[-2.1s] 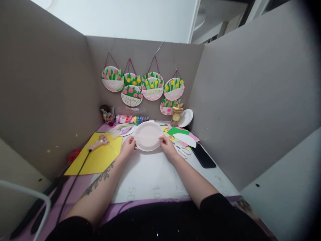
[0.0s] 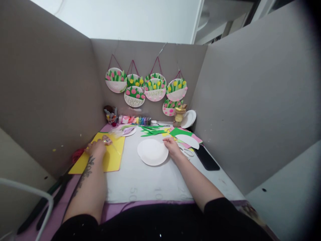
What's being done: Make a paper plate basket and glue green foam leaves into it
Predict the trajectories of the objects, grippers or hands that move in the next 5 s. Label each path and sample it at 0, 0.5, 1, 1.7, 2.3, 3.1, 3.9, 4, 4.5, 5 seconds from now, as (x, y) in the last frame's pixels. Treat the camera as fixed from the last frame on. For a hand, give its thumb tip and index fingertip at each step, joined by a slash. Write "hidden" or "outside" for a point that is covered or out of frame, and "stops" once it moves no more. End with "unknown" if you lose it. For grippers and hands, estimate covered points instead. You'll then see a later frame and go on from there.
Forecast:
pink hot glue gun: (104, 141) (118, 131) (136, 130) (139, 130) (134, 131) (133, 131) (140, 134) (147, 135) (169, 137) (178, 133)
left hand: (104, 144)/(101, 144) (115, 137)/(113, 132) (132, 140)/(132, 134) (135, 140)/(134, 135) (133, 138)/(129, 134) (132, 139)/(128, 135) (141, 139)/(136, 138) (145, 142)/(141, 141) (146, 149)/(147, 144) (155, 155)/(155, 150)
right hand: (164, 143)/(163, 141) (160, 143)/(160, 139) (146, 152)/(148, 149) (149, 149)/(148, 148) (148, 153)/(150, 144) (169, 135)/(174, 129) (158, 147)/(157, 143) (152, 151)/(151, 141) (161, 142)/(158, 145) (171, 140)/(171, 141)

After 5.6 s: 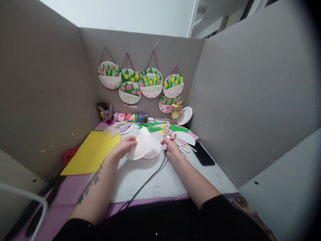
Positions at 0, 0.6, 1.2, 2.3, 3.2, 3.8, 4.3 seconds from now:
left hand: (136, 142)/(136, 141) (140, 143)/(138, 143) (138, 143)/(143, 144) stops

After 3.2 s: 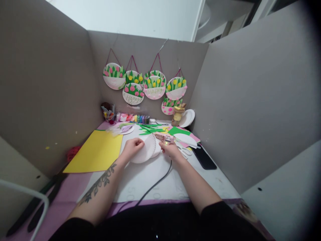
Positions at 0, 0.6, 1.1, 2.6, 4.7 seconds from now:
half white paper plate: (146, 149) (146, 148) (146, 148) (143, 145) (138, 140)
left hand: (143, 144)/(144, 145) (143, 144)/(143, 145) (143, 143)/(143, 145) (139, 140)/(139, 141) (133, 137)/(133, 138)

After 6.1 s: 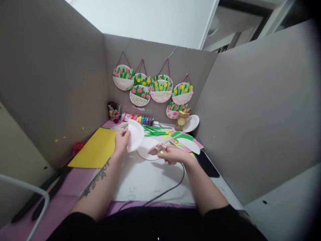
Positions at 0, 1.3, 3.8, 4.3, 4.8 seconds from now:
half white paper plate: (136, 135) (140, 136) (143, 138) (143, 137) (141, 136)
pink hot glue gun: (159, 149) (169, 139) (164, 146) (164, 147) (162, 148)
left hand: (130, 133)/(130, 133) (135, 136)/(133, 137) stops
right hand: (159, 156)/(164, 161) (162, 145)/(161, 143) (160, 150)/(157, 142) (159, 150)/(157, 142) (159, 152)/(155, 143)

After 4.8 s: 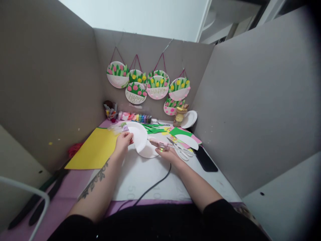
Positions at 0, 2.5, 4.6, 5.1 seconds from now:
pink hot glue gun: (160, 146) (158, 150) hidden (152, 153)
right hand: (157, 150)/(153, 142) (156, 153)/(153, 152) unknown

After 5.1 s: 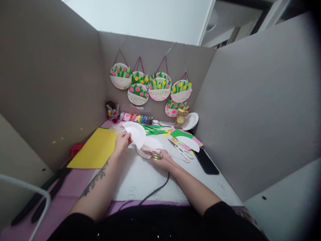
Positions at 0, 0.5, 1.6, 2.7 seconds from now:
half white paper plate: (136, 133) (127, 129) (111, 116) (150, 129)
pink hot glue gun: (153, 153) (158, 147) (111, 141) (112, 140)
left hand: (132, 135)/(129, 137) (123, 130)/(120, 132) (107, 119)/(105, 120) (151, 133)/(151, 136)
right hand: (152, 159)/(146, 151) (154, 152)/(154, 154) (105, 141)/(107, 139) (151, 134)/(151, 135)

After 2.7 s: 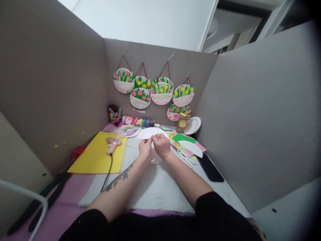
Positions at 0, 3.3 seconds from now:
half white paper plate: (152, 133) (151, 157)
left hand: (153, 138)/(153, 140) (138, 150)/(138, 148)

